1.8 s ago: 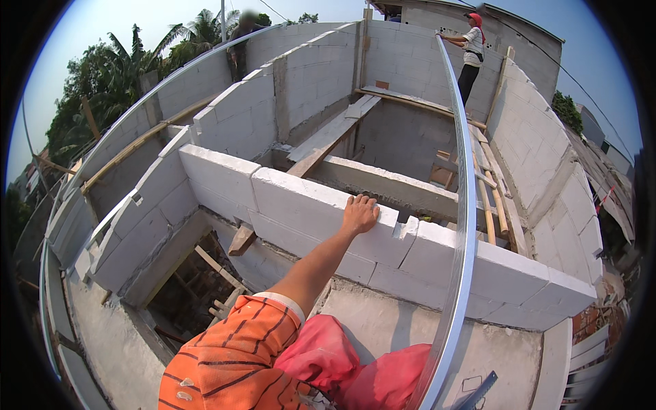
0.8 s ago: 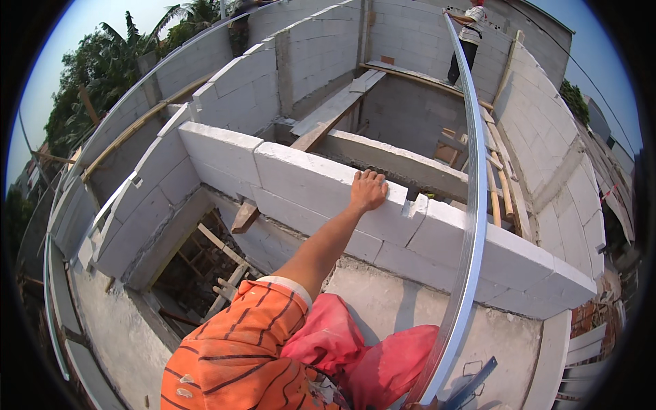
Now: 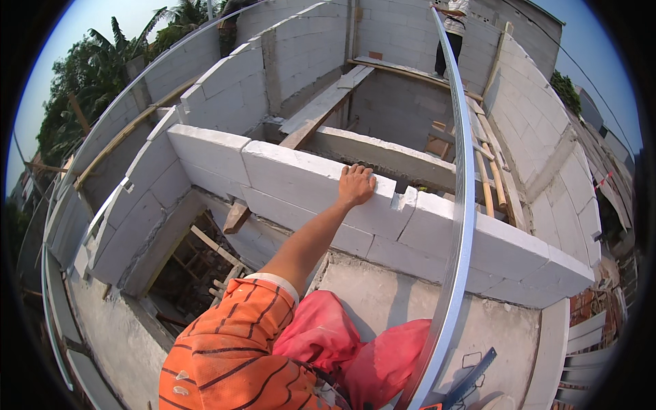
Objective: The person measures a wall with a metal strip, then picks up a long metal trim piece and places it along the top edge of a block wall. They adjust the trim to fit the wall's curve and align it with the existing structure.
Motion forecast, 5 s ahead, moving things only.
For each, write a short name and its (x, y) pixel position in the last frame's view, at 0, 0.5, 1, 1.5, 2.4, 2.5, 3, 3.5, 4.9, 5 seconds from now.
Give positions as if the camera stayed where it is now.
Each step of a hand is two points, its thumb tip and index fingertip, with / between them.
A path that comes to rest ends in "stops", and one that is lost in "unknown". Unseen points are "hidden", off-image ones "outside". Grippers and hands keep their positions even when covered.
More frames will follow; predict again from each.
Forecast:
left hand: (373, 178)/(369, 171) (372, 179)/(370, 171) (378, 184)/(377, 164) (467, 318)/(470, 305) (458, 352)/(469, 353) (456, 355)/(465, 357) (412, 351)/(428, 346) (327, 326)/(318, 306) (324, 320)/(317, 302) unknown

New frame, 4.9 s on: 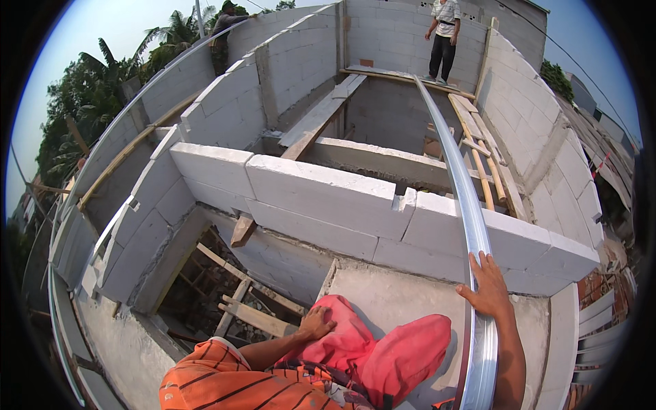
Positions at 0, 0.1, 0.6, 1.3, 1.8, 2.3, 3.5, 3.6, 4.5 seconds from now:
right hand: (460, 290)/(477, 251) (460, 290)/(475, 253) (462, 291)/(477, 250) (462, 288)/(477, 250) (538, 234)/(571, 220) (289, 114)/(287, 124) (463, 243)/(490, 218) stops

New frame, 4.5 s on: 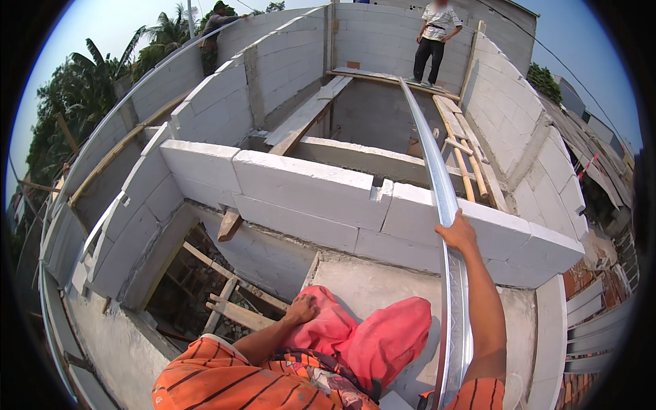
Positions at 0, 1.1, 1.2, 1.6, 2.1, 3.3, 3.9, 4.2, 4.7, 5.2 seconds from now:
long silver metal channel: (445, 197) (444, 179) stops
left hand: (316, 308)/(313, 297) (331, 323)/(329, 316) (330, 322)/(327, 316) (332, 324)/(332, 318) stops
right hand: (437, 230)/(463, 209) (364, 42)/(358, 13) (412, 46)/(415, 24) (429, 50)/(417, 24) (302, 31)/(289, 12) (367, 391)/(407, 339) outside/(463, 373) (452, 389)/(475, 348) (449, 363)/(480, 311) (421, 337)/(429, 268)

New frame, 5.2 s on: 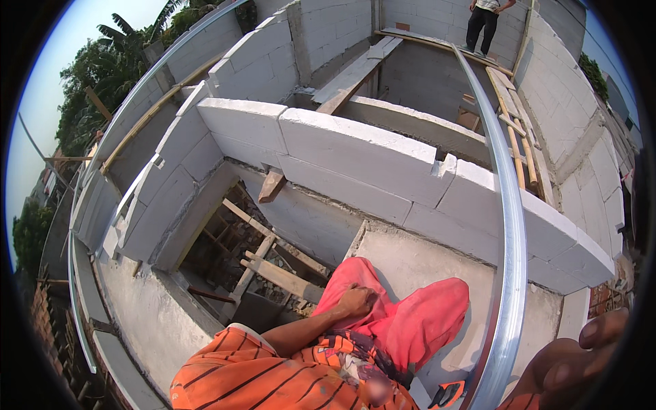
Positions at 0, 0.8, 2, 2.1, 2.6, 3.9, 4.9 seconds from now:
long silver metal channel: (507, 179) (509, 176) (510, 179) (511, 179) (509, 167) (276, 117) (276, 117)
left hand: (374, 299)/(375, 297) (381, 299)/(380, 296) (380, 296)/(376, 296) (380, 295)/(377, 296) (341, 281)/(342, 271) outside (116, 381)/(120, 379)
right hand: (506, 385)/(562, 340) (511, 230)/(529, 198) (506, 235)/(514, 205) (507, 234)/(514, 205) (507, 236)/(512, 207) (351, 205)/(348, 195) (121, 242)/(130, 239)

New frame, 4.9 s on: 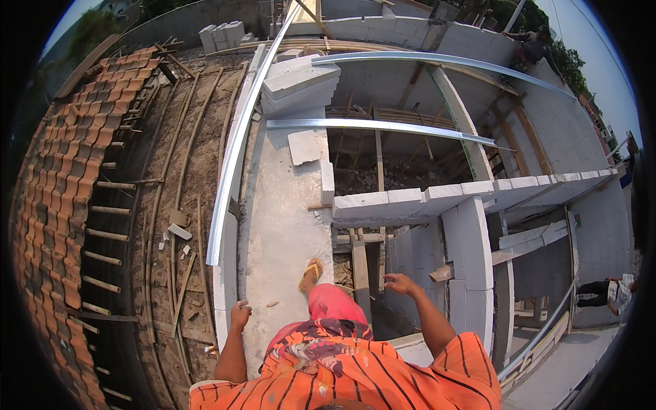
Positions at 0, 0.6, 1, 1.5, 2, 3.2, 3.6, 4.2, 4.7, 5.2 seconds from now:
long silver embossed metal channel: (254, 92) (246, 100) (248, 112) (240, 133) (231, 140) (277, 186) (285, 247) (298, 259) (319, 277) (319, 378)
left hand: (248, 310)/(245, 304) (229, 274)/(221, 266) (222, 255)/(205, 244) (230, 247)/(214, 236) (224, 248)/(217, 240) (257, 181)/(263, 193) (287, 180)/(293, 188) (318, 323)/(328, 330) (329, 355)/(328, 359) (272, 194)/(305, 186)
right hand: (387, 284)/(385, 276) (370, 247)/(373, 242) (330, 337)/(337, 334) (305, 342)/(311, 338) (269, 283)/(273, 279) (287, 409)/(315, 393) outside (297, 311)/(334, 284) (320, 391)/(354, 375) outside

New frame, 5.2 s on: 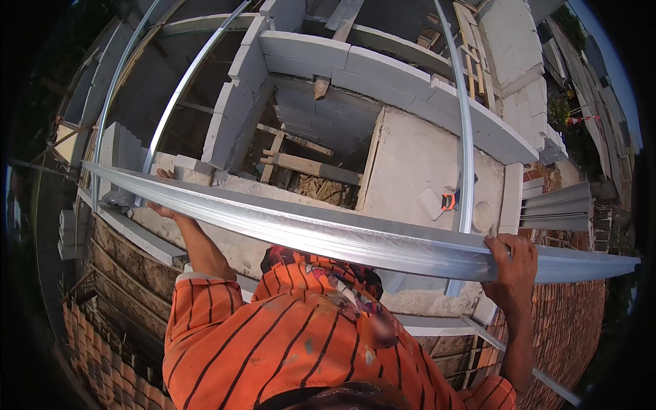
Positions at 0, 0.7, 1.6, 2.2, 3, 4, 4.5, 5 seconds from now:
long silver embossed metal channel: (277, 223) (355, 77) (437, 32) (415, 12) outside outside outside outside
left hand: (148, 202)/(158, 175) (173, 103)/(186, 71) outside outside outside outside outside outside
right hand: (491, 267)/(490, 239) (585, 169)/(593, 136) (610, 154)/(617, 139) (610, 139)/(615, 130) (512, 4)/outside outside outside outside

